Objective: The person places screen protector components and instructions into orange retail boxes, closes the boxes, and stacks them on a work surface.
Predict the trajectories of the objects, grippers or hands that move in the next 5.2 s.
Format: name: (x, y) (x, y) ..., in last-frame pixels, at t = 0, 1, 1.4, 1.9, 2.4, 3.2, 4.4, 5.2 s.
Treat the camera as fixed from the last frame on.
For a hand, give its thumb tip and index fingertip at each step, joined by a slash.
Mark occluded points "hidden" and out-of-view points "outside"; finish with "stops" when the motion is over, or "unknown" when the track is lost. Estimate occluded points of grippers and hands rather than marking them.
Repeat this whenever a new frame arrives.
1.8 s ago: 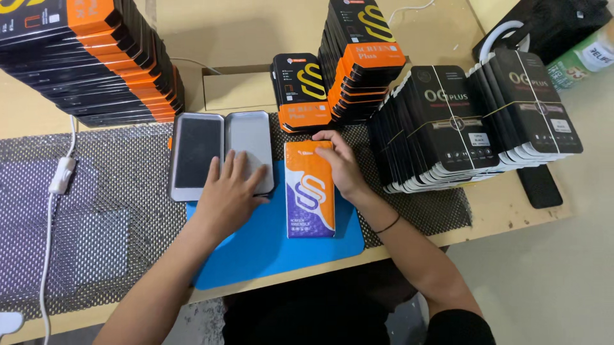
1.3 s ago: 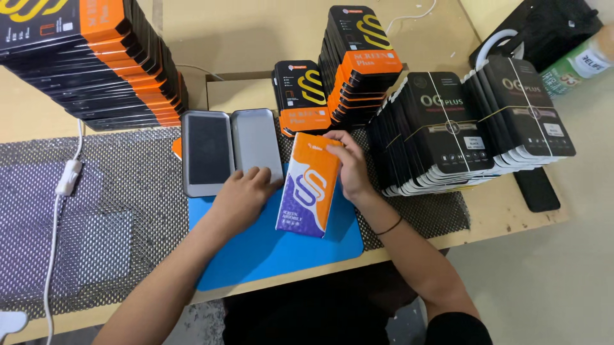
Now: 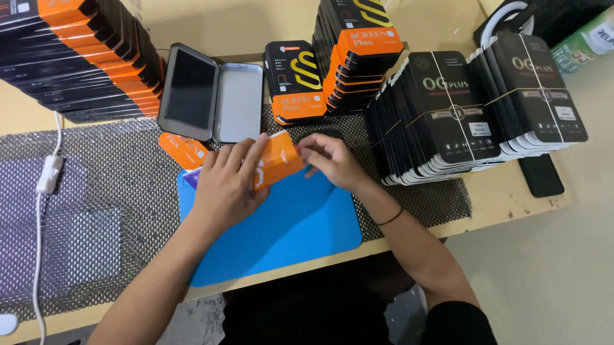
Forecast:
orange and purple screen sleeve: (248, 166) (206, 149) (220, 160) stops
white and orange accessory packet: hidden (313, 129) (273, 187) (241, 183) (213, 167) stops
phone LCD screen with printed film and red back: hidden (324, 176) (289, 201) (286, 186) (281, 204) (284, 217) stops
left hand: (265, 185)/(265, 135) (239, 169)/(223, 120) (271, 183)/(265, 143) (237, 161)/(244, 138) (285, 218)/(276, 200) (332, 283)/(310, 251) (323, 270)/(312, 253) (296, 273)/(288, 262)
right hand: (302, 152)/(296, 148) (343, 116)/(338, 114) (291, 154)/(293, 147) (298, 145)/(293, 143) (281, 166)/(281, 157) (275, 176)/(270, 174) (350, 202)/(350, 205) (242, 343)/(222, 315)

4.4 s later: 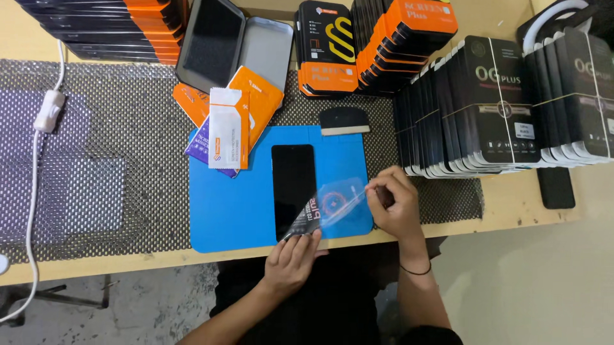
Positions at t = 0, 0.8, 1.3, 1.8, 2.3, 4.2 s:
black squeegee with felt edge: (343, 121) (343, 121) (343, 121) (343, 121) (343, 121) (338, 136)
left hand: (326, 250)/(319, 233) (298, 250)/(291, 238) (279, 258)/(273, 243) (293, 249)/(292, 241) (314, 244)/(309, 244) unknown
right hand: (368, 187)/(367, 190) (245, 314)/(227, 284) (241, 338)/(221, 294) (305, 292)/(302, 287) (335, 160)/(336, 141) (336, 137)/(342, 126)

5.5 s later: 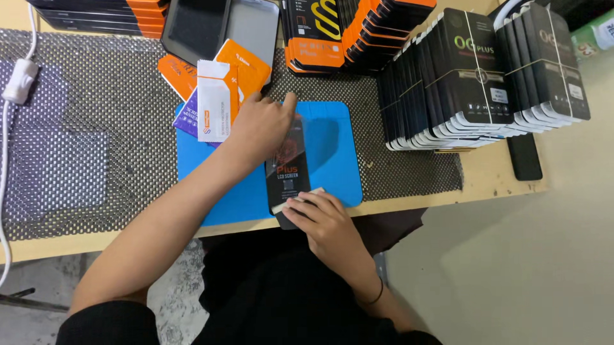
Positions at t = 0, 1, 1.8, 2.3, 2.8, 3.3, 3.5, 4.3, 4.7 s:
phone LCD screen with printed film and red back: (287, 165) (288, 161) (286, 165) (277, 104) (294, 122) (242, 54) (270, 69) (287, 70) (286, 69)
black squeegee with felt edge: (294, 210) (283, 110) (320, 102) (334, 105) stops
left hand: (287, 115)/(286, 111) (261, 98)/(263, 98) (281, 155)/(262, 118) (262, 75)/(240, 53) (304, 122)/(288, 77) (243, 71)/(242, 48) (270, 89)/(268, 55) (287, 107)/(272, 55) (286, 106)/(270, 54)
right hand: (307, 219)/(283, 210) (290, 120)/(274, 117) (295, 120)/(304, 121) (292, 134)/(289, 136) (292, 127)/(291, 110) (307, 110)/(289, 118) (300, 113)/(278, 146) (280, 146)/(278, 115) (281, 147)/(275, 121)

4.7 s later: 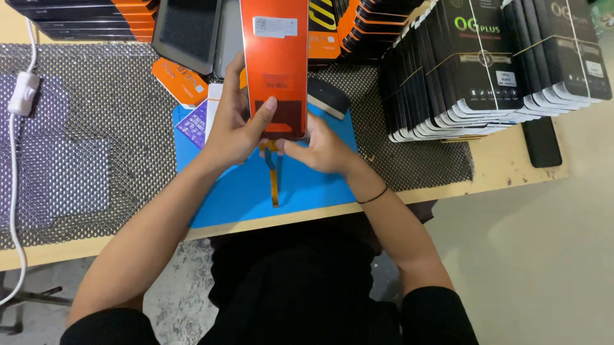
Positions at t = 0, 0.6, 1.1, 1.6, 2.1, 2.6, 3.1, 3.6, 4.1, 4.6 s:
orange and purple screen sleeve: (217, 113) (217, 113) (217, 113) (217, 113) (217, 113) (217, 113) (217, 113) (217, 113) (217, 113) (232, 110)
phone LCD screen with printed film and red back: (275, 63) (266, 54) (262, 55) (203, 29) (202, 29) (266, 61) (296, 87) (295, 153) (300, 106) (346, 57)
left hand: (273, 101)/(255, 49) (267, 95)/(243, 44) (266, 88)/(237, 42) (212, 52)/(164, 6) (209, 53)/(174, 17) (247, 82)/(246, 43) (279, 112)/(285, 61) (273, 141)/(298, 128) (244, 77)/(275, 96) (274, 127)/(247, 65)
right hand: (275, 143)/(268, 117) (270, 134)/(266, 107) (263, 141)/(263, 104) (257, 163)/(266, 149) (258, 178)/(246, 167) (270, 151)/(261, 121) (318, 109)/(336, 57) (311, 140)/(305, 108) (320, 111)/(322, 100) (359, 69)/(406, 57)

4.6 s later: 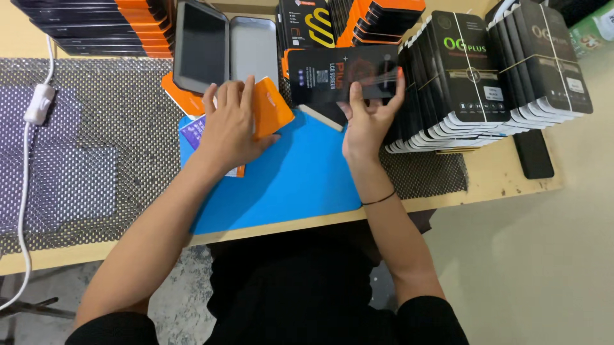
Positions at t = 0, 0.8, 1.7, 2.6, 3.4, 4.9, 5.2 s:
hinged metal tin case: (227, 52) (227, 52) (228, 56) (238, 70) (224, 116) stops
orange and purple screen sleeve: (238, 121) (241, 108) (320, 111) (317, 115) (295, 137) (292, 155) (294, 152)
white and orange accessory packet: (230, 144) (230, 144) (230, 144) (230, 144) (223, 187) (245, 165) (247, 159)
phone LCD screen with printed film and red back: (343, 75) (309, 85) hidden hidden hidden hidden hidden
left hand: (275, 139)/(251, 81) (278, 126)/(269, 69) (225, 85)/(198, 57) (174, 94)/(182, 81) (241, 171)/(235, 149) (250, 115)/(252, 111) (245, 148)/(242, 128)
right hand: (355, 85)/(400, 75) (326, 100)/(355, 71) (349, 87)/(347, 75) (349, 90)/(361, 70) (313, 107)/(318, 91) (277, 138)/(275, 125) (279, 137)/(277, 125)

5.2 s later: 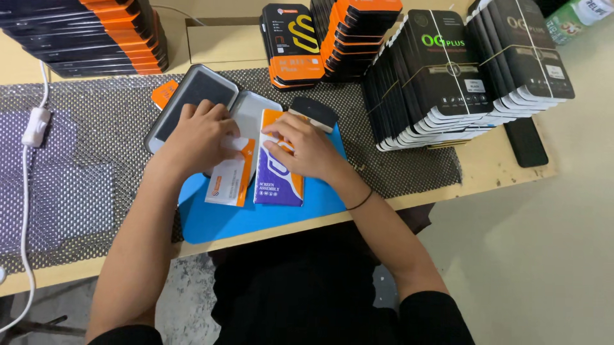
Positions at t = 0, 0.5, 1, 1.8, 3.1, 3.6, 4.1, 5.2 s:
orange and purple screen sleeve: (281, 158) (277, 162) (280, 162) (219, 114) (211, 112) (223, 120) (221, 122) (244, 143)
white and orange accessory packet: (231, 169) (239, 153) (305, 96) (331, 77) (306, 98) (287, 106) hidden hidden
left hand: (236, 157)/(231, 139) (250, 131)/(243, 116) (272, 135)/(251, 135) (247, 124)/(208, 77) (253, 126)/(228, 71) (262, 134)/(247, 81) (263, 128)/(235, 74) (253, 145)/(243, 116)
right hand: (266, 145)/(263, 133) (264, 138)/(259, 133) (322, 93)/(323, 86) (343, 89)/(360, 74) (324, 104)/(339, 90) (290, 115)/(303, 98) (275, 127)/(275, 101) (262, 136)/(264, 112)

